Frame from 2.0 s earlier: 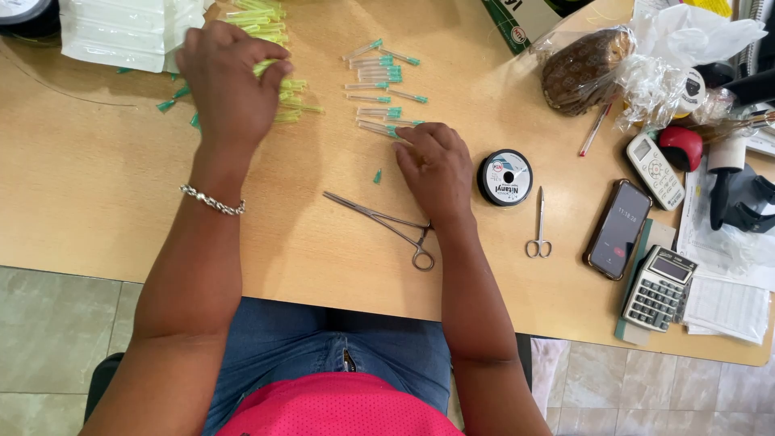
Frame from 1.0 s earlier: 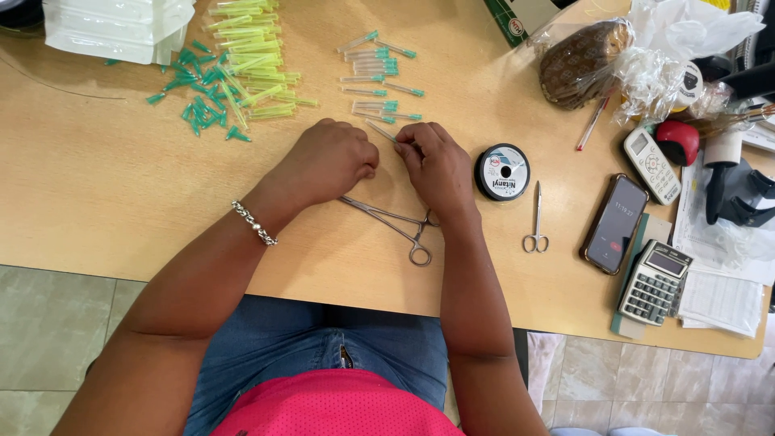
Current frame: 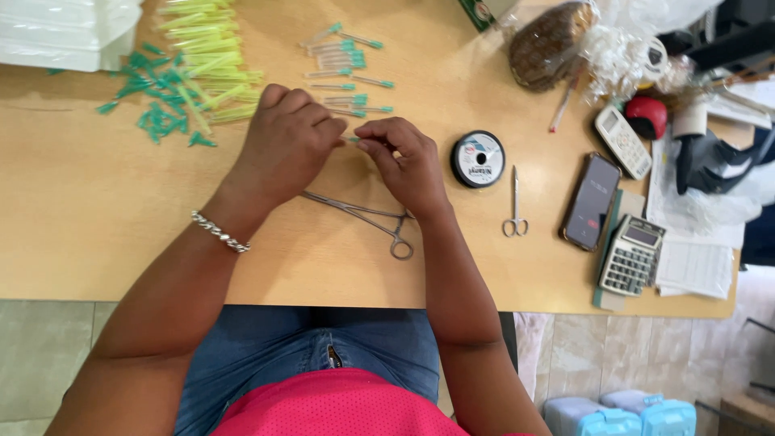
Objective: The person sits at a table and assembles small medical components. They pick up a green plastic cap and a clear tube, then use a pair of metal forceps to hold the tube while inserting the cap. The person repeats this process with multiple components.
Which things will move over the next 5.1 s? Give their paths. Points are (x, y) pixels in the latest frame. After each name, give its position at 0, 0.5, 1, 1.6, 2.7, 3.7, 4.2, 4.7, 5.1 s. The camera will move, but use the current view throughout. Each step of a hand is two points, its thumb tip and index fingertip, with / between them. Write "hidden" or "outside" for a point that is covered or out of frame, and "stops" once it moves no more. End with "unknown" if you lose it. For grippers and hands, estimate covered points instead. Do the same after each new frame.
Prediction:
black spool of green line: (478, 159) (478, 159) (478, 159) (474, 139) (444, 130) (447, 205) (462, 230) (470, 244) (460, 264)
needle with green hub: (352, 139) (376, 148) (417, 118) stops
clear needle cap tube: (343, 138) (325, 124) (331, 134) hidden (320, 134) stops
left hand: (346, 135)/(334, 132) (327, 127)/(316, 109) (331, 131)/(316, 109) (385, 177)/(381, 116) (276, 133)/(287, 128) unknown
right hand: (359, 139)/(359, 134) (388, 149)/(388, 144) (458, 160)/(500, 111) (475, 170)/(491, 101) (465, 115)/(472, 105) (448, 207)/(452, 184) (462, 195)/(459, 185) (458, 208)/(460, 202) (448, 225)/(448, 217)

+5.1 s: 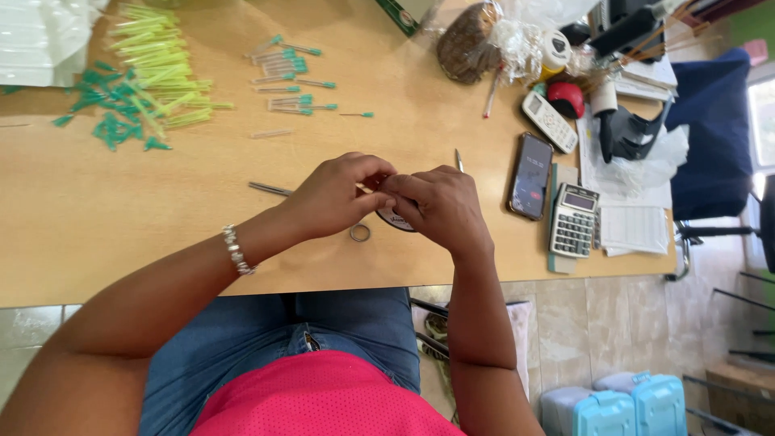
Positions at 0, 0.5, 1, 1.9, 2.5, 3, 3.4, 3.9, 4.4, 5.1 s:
black spool of green line: (395, 216) (428, 179) (418, 156) stops
small metal scissors: (459, 162) (459, 162) (459, 162) (449, 178) (415, 185) (457, 172) (455, 188) stops
needle with green hub: (362, 115) (362, 115) (362, 115) (362, 115) (362, 115) (362, 115) (362, 115) (347, 95) (328, 70) (249, 49)
left hand: (390, 197)/(392, 174) (403, 166)/(400, 170) (391, 152)/(390, 152) (388, 148)/(389, 151) (388, 146)/(391, 148) (386, 137)/(392, 144) (372, 124)/(378, 137) (367, 124)/(371, 113) (320, 76)/(330, 72) (253, 51)/(253, 52)
right hand: (389, 194)/(388, 187) (417, 156)/(416, 152) (441, 134)/(448, 129) (443, 191)/(443, 191) (409, 185)/(408, 187) (428, 180)/(434, 173) (394, 127)/(393, 129) (449, 108)/(449, 97) (452, 100)/(454, 91) (321, 105)/(328, 97)

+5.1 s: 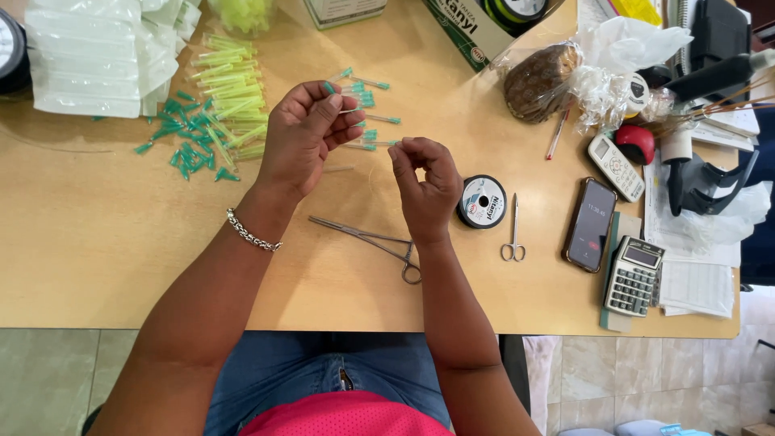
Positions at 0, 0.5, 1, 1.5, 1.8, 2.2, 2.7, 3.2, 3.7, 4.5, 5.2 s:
needle with green hub: (331, 91) (346, 103) (342, 105) (340, 107) (346, 110) (353, 116) (351, 115) (353, 117) (353, 117) (357, 119) (347, 112)
left hand: (338, 97)/(337, 96) (357, 113)/(348, 100) (353, 110)/(348, 99) (351, 108)/(344, 109) (358, 114)/(344, 113) (366, 122)/(349, 120) (364, 120)/(346, 118) (366, 122)/(349, 119) (366, 122)/(350, 119) (370, 126)/(354, 121) (359, 118)/(342, 115)
right hand: (396, 152)/(405, 146) (408, 152)/(408, 145) (402, 156)/(403, 150) (408, 158)/(404, 162) (404, 159)/(402, 163) (402, 158)/(401, 163) (399, 159)/(399, 169) (397, 160)/(398, 169) (399, 162)/(399, 172) (398, 160)/(399, 170) (380, 166)/(403, 147)

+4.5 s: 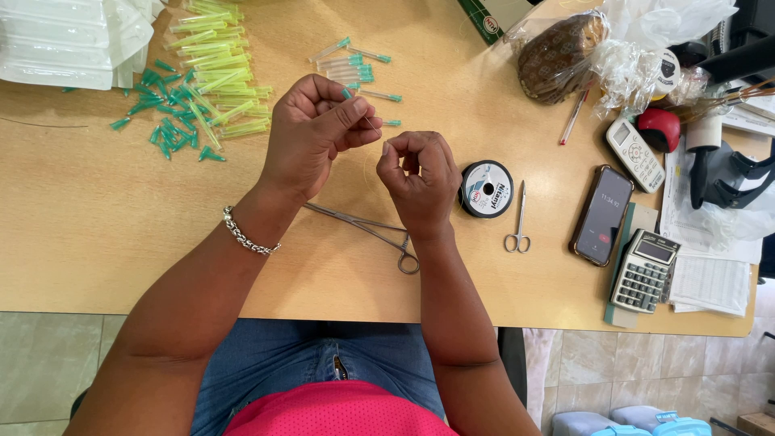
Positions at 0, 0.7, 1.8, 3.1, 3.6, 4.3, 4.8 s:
needle with green hub: (349, 96) (337, 88) (335, 86) (394, 162) (387, 149) (389, 157) (389, 157)
left hand: (362, 104)/(346, 98) (351, 94)/(332, 91) (351, 93)/(333, 91) (399, 175)/(396, 158) (392, 162)/(391, 147) (394, 171)/(391, 154) (393, 174)/(392, 157)
right hand: (394, 143)/(395, 154) (375, 149)/(400, 128) (381, 144)/(402, 138) (454, 122)/(448, 126) (493, 117)/(480, 119) (491, 113)/(493, 110) (441, 119)/(437, 120)

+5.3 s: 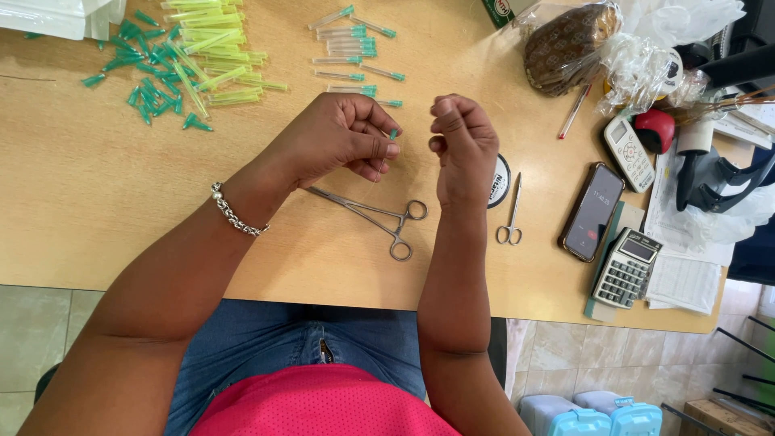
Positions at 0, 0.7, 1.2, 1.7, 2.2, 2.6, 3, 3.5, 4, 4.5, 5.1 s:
metal forceps: (367, 211) (367, 211) (367, 211) (367, 211) (367, 211) (367, 211) (363, 210) (359, 219) (368, 193) (329, 110) (345, 105)
needle with green hub: (392, 136) (393, 136) (392, 136) (393, 139) (388, 128) (359, 86) (358, 73) (344, 55) (333, 39) (318, 24) (336, 33)
thin green length of line: hidden (377, 195) (376, 190) (401, 139) (399, 136) hidden hidden hidden hidden hidden hidden
left hand: (398, 154)/(396, 136) (399, 155)/(397, 136) (398, 154)/(396, 136) (398, 156)/(397, 137) (396, 136)/(392, 123) (360, 72)/(355, 72) (352, 66)/(347, 58) (337, 48)/(328, 43) (325, 34)/(311, 33) (309, 22)/(293, 25) (326, 35)/(316, 31)
right hand: (441, 105)/(437, 103) (411, 119)/(411, 112) (406, 120)/(406, 119) (414, 116)/(414, 117) (419, 113)/(410, 110) (398, 225)/(397, 195) (400, 262)/(408, 218) (407, 264)/(412, 236) (359, 280)/(387, 232) (304, 196)/(324, 183) (323, 185)/(343, 184)

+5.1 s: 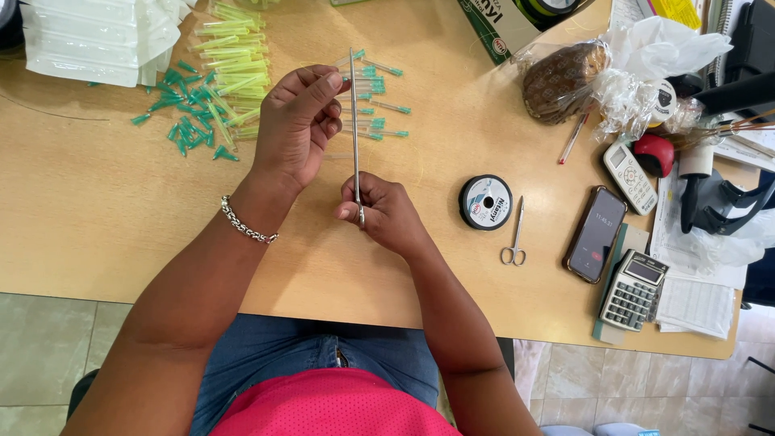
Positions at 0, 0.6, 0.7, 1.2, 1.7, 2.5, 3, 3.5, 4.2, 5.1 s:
metal forceps: (355, 137) (356, 138) (356, 137) (357, 138) (357, 136) (357, 141) (356, 138) (372, 161) (345, 237) (345, 241)
needle with green hub: (348, 78) (349, 81) (350, 80) (349, 81) (349, 83) (347, 86) (354, 90) (337, 65) (369, 94) (318, 68)
thin green length of line: hidden (417, 156) (417, 157) (418, 158) (419, 158) (418, 159) (416, 160) hidden hidden (506, 125)
left hand: (339, 80)/(331, 76) (340, 82)/(344, 86) (340, 81)/(344, 86) (341, 80)/(344, 87) (342, 82)/(345, 88) (338, 85)/(346, 97) (344, 88)/(345, 94) (325, 68)/(329, 70) (354, 93)/(363, 104) (305, 74)/(299, 87)
right hand: (334, 209)/(352, 208) (338, 210)/(356, 206) (338, 210)/(357, 206) (340, 210)/(358, 207) (342, 210)/(358, 207) (367, 228)/(353, 228) (327, 208)/(360, 202) (351, 242)/(380, 215) (390, 249)/(382, 231) (596, 153)/(588, 159)

